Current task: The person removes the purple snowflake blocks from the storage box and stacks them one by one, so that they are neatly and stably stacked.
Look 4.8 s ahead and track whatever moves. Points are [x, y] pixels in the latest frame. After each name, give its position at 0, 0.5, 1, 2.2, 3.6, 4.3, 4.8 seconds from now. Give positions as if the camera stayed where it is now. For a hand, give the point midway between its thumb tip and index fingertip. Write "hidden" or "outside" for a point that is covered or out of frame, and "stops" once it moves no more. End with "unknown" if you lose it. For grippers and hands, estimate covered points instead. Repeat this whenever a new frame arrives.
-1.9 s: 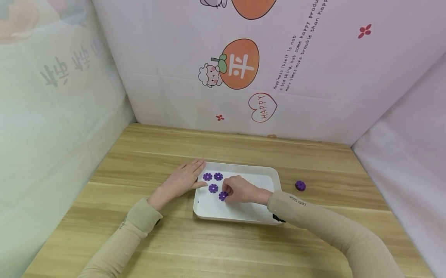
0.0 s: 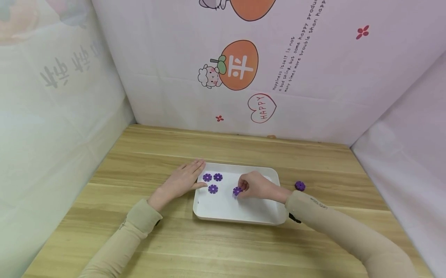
purple snowflake block: [238, 191] [250, 183] [267, 179] [296, 177] [300, 184] stops
right hand: [244, 193] [257, 185] [273, 182] [302, 180] [306, 186] [304, 181] [289, 175]

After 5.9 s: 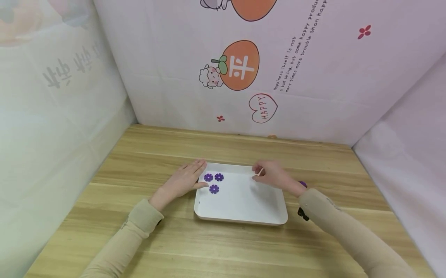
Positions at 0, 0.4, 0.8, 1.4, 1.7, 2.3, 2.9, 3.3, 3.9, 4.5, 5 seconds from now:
right hand: [258, 176] [249, 177] [240, 177] [232, 178] [228, 179] [225, 180] stops

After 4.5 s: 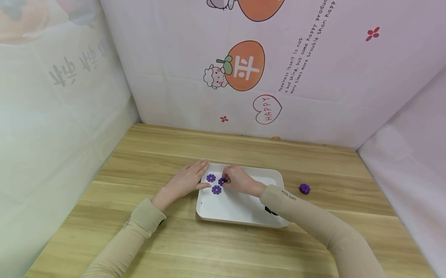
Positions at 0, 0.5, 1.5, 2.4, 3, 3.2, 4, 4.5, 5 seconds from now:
purple snowflake block: [222, 181] [223, 181] [223, 181] [236, 181] [252, 179] [258, 178] [282, 176] [295, 178] [303, 182]
right hand: [228, 182] [228, 182] [228, 183] [241, 183] [257, 182] [263, 181] [287, 179] [300, 180] [309, 184]

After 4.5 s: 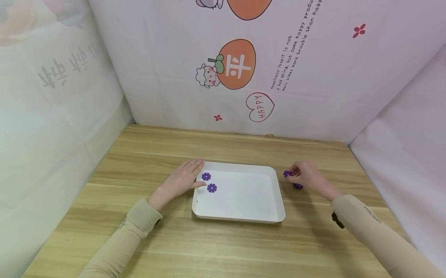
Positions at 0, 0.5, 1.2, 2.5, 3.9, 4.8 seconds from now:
purple snowflake block: [288, 174] [296, 178] [298, 181] [298, 182] hidden [298, 183]
right hand: [293, 176] [302, 180] [306, 183] [305, 185] [282, 175] [255, 180]

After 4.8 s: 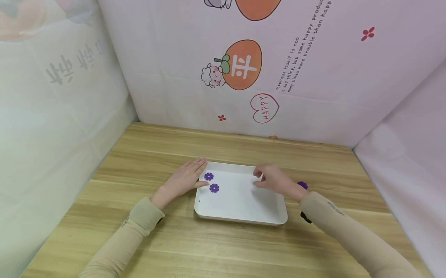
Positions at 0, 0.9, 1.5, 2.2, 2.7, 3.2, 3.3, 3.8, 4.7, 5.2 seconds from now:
purple snowflake block: [214, 188] [214, 188] [214, 188] [214, 188] [214, 188] [214, 189] [214, 189] [216, 188] [230, 187] [243, 184]
right hand: [259, 181] [238, 185] [226, 188] [222, 188] [221, 189] [222, 189] [222, 189] [222, 189] [238, 187] [252, 186]

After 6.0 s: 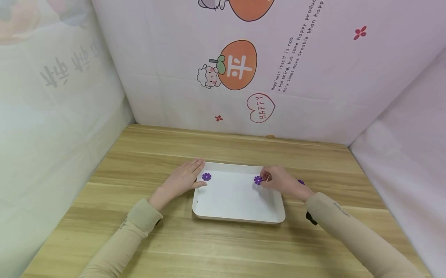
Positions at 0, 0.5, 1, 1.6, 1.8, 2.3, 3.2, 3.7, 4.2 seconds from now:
purple snowflake block: [258, 180] [268, 178] [280, 175] [290, 175] [294, 177] [298, 179] stops
right hand: [266, 183] [275, 180] [287, 177] [298, 178] [302, 179] [306, 182] stops

